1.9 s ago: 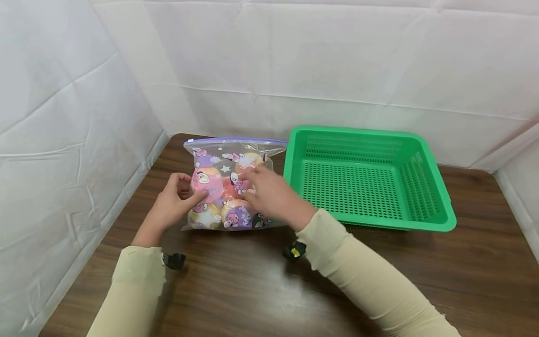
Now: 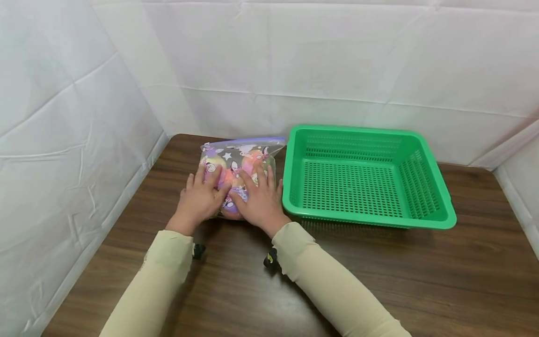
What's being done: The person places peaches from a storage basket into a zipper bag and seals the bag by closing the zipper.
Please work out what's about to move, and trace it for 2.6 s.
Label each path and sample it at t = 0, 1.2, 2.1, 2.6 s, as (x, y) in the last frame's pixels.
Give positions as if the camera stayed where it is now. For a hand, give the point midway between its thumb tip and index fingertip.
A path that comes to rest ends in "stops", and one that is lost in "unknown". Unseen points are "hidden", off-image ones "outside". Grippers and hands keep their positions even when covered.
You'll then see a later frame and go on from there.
left hand: (221, 173) (223, 165) (221, 167) (219, 158)
right hand: (232, 180) (224, 171) (222, 174) (226, 165)

